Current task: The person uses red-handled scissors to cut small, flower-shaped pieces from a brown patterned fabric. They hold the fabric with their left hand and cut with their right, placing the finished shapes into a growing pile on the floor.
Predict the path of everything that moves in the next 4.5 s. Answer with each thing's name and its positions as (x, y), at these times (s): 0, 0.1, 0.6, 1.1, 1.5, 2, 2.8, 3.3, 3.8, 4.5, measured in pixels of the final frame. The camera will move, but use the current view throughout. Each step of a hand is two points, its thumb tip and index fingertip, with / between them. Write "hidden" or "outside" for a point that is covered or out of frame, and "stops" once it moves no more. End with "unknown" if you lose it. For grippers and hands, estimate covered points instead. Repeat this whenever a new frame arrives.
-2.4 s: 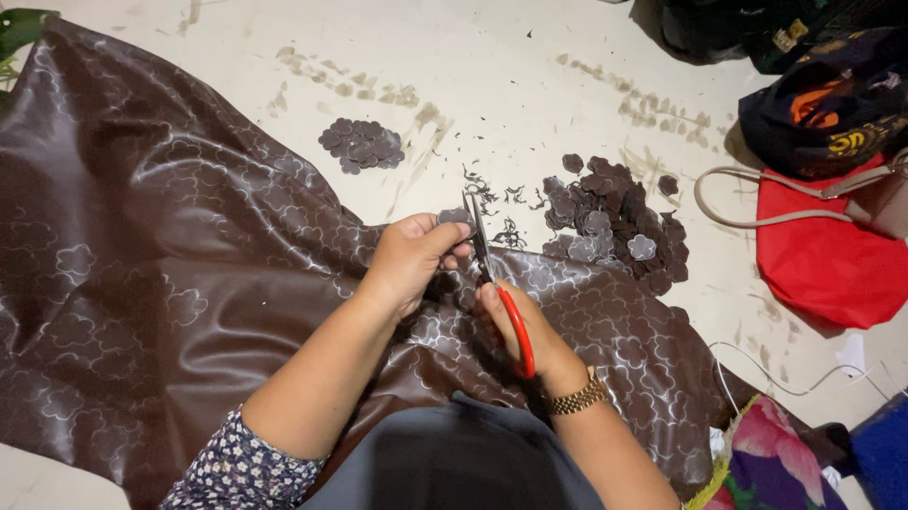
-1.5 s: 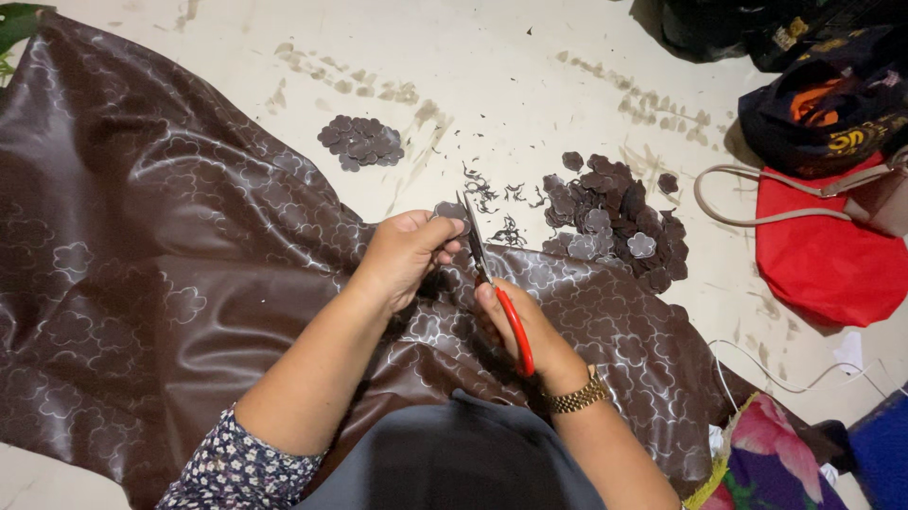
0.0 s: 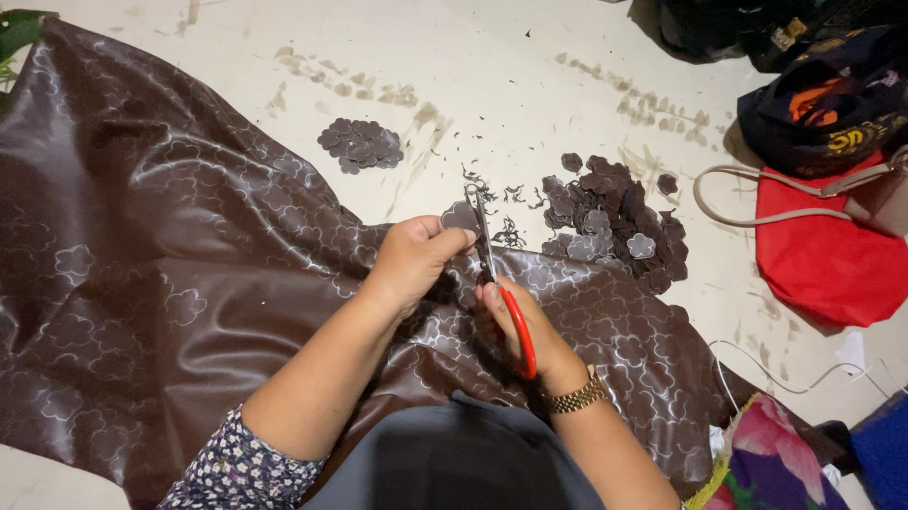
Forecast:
right hand: (486, 286)/(481, 305) (487, 287)/(479, 306) (487, 289)/(478, 307) (481, 294)/(477, 312) (482, 291)/(478, 311) (483, 296)/(476, 312) (485, 294)/(474, 309) (487, 299)/(476, 311) stops

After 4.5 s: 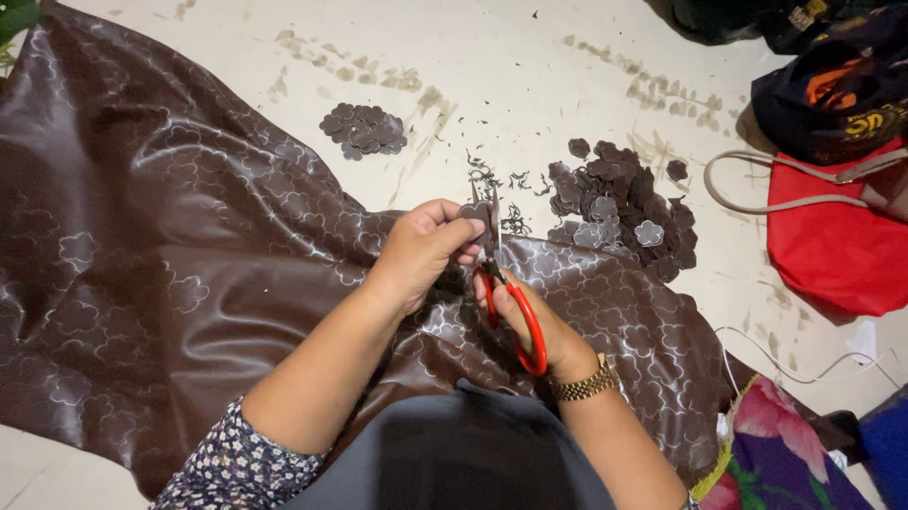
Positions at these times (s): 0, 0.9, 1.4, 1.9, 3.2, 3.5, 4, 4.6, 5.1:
brown flower-shaped fabric piece: (475, 220) (479, 225) (474, 224) (481, 228) (492, 228) (489, 227) (487, 224) (480, 222) (469, 217)
left hand: (477, 225)/(473, 227) (480, 226)/(480, 229) (479, 230)/(473, 228) (480, 235)/(479, 241) (494, 230)/(489, 244) (492, 227)/(484, 241) (487, 229)/(482, 243) (480, 225)/(473, 235) (468, 221)/(470, 221)
right hand: (498, 291)/(478, 297) (498, 292)/(474, 295) (498, 295)/(481, 298) (499, 291)/(477, 291) (500, 272)/(487, 283) (505, 286)/(480, 291) (500, 272)/(486, 288) stops

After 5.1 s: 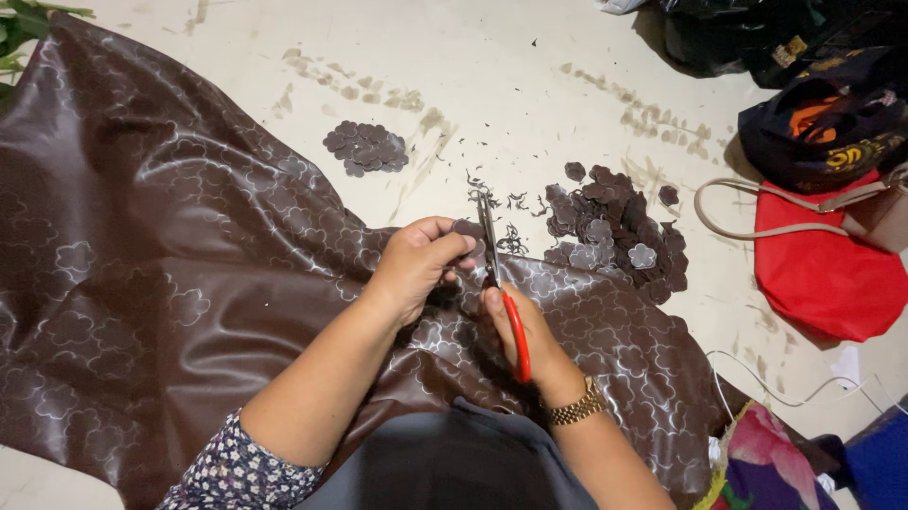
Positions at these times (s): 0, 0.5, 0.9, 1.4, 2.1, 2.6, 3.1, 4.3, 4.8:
red-handled scissors: (499, 289) (478, 323) (483, 321) (483, 321) (483, 321) (483, 321) (476, 312) (476, 324) (470, 311)
brown flower-shaped fabric piece: (468, 235) (469, 241) (480, 246) (497, 242) (491, 246) (489, 242) (506, 197) (527, 147) (520, 172)
left hand: (467, 239)/(468, 240) (468, 238)/(472, 246) (478, 244)/(485, 250) (495, 239)/(501, 243) (491, 245)/(496, 250) (486, 240)/(493, 244) (504, 202)/(512, 200) (526, 153)/(539, 154) (523, 175)/(532, 177)
right hand: (493, 291)/(485, 308) (472, 336)/(490, 328) (544, 389)/(561, 386) (611, 447)/(625, 450) (622, 450)/(635, 451) (638, 450)/(651, 447) (487, 359)/(500, 332) (375, 469)/(365, 445) (458, 346)/(466, 323)

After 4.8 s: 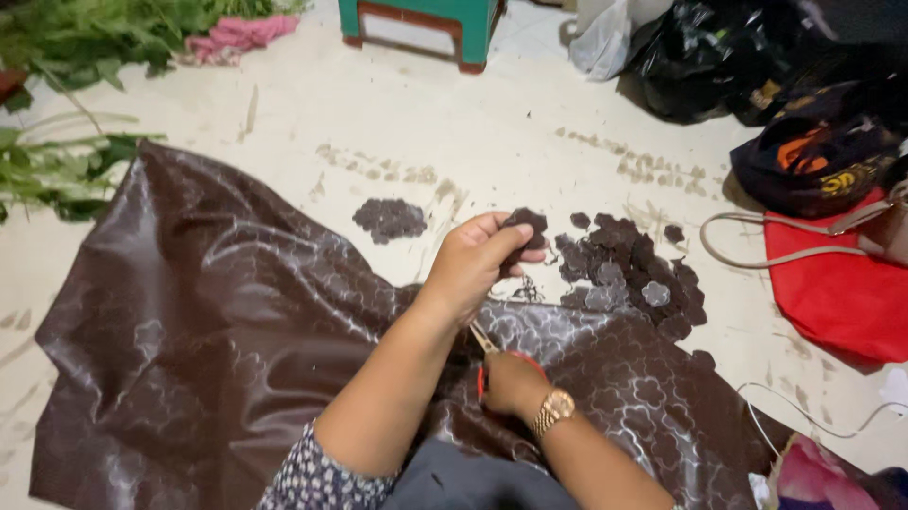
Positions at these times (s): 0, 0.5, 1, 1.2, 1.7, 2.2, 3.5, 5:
red-handled scissors: (497, 360) (493, 365) (505, 346) (539, 303) stops
brown flower-shaped fabric piece: (525, 228) (549, 198) (520, 225) (508, 224) (509, 234) (514, 242) (518, 244) (500, 246)
left hand: (527, 230)/(536, 231) (547, 195)/(560, 196) (521, 224)/(529, 222) (514, 222)/(520, 219) (509, 229)/(509, 232) (516, 233)/(515, 250) (518, 237)/(521, 253) (508, 248)/(505, 233)
right hand: (488, 397)/(494, 373) (491, 387)/(510, 371) (497, 347)/(518, 354) (521, 289)/(520, 307) (543, 318)/(502, 308) (538, 315)/(510, 318) (534, 311)/(512, 330) (534, 313)/(520, 342)

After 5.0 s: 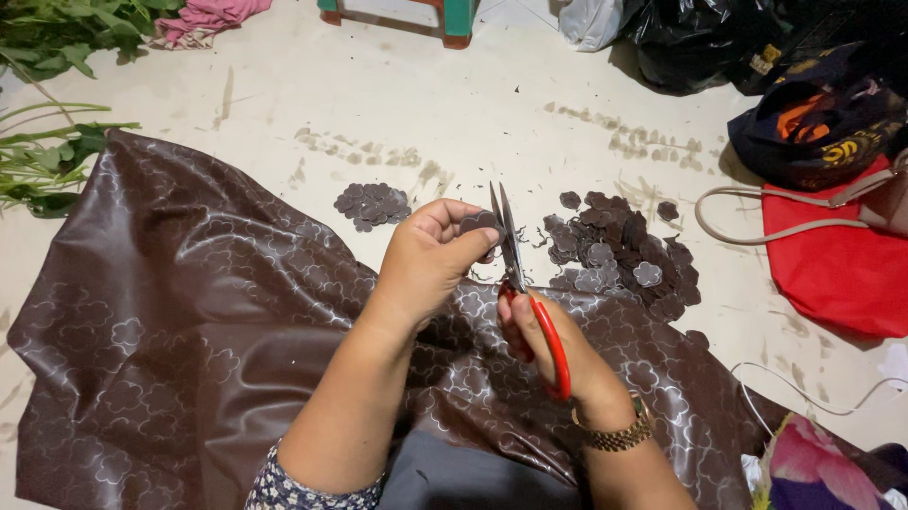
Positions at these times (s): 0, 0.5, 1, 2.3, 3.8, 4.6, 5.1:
left hand: (490, 232)/(487, 216) (489, 233)/(477, 204) (491, 234)/(474, 207) (485, 232)/(473, 210) (485, 235)/(489, 243) (487, 244)/(492, 246) (490, 247)/(494, 250)

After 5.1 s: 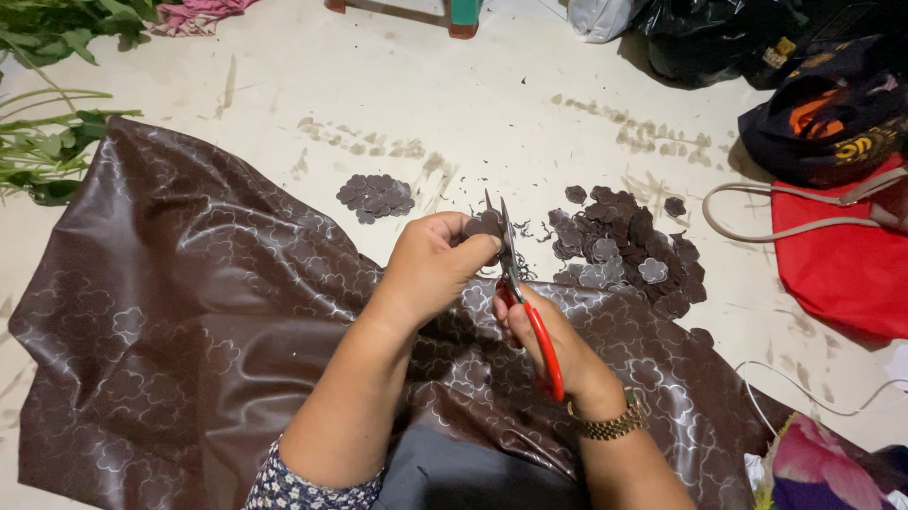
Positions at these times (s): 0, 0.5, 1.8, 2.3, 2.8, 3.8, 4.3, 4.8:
red-handled scissors: (518, 296) (520, 294) (521, 296) (525, 293) (531, 291) (534, 287) (526, 291) (533, 286)
brown flower-shaped fabric piece: (485, 229) (489, 229) (496, 230) (498, 229) (512, 237) (515, 238) (508, 241) (515, 239)
left hand: (493, 241)/(498, 244) (488, 234)/(489, 235) (501, 242)/(499, 235) (506, 236)/(502, 232) (516, 243)/(510, 250) (519, 241)/(508, 253) (512, 237)/(511, 244) (516, 232)/(518, 235)
right hand: (511, 306)/(501, 322) (515, 304)/(498, 319) (521, 311)/(494, 316) (519, 309)/(493, 313) (530, 304)/(501, 308) (538, 297)/(501, 312) (524, 303)/(494, 307) (531, 293)/(502, 311)

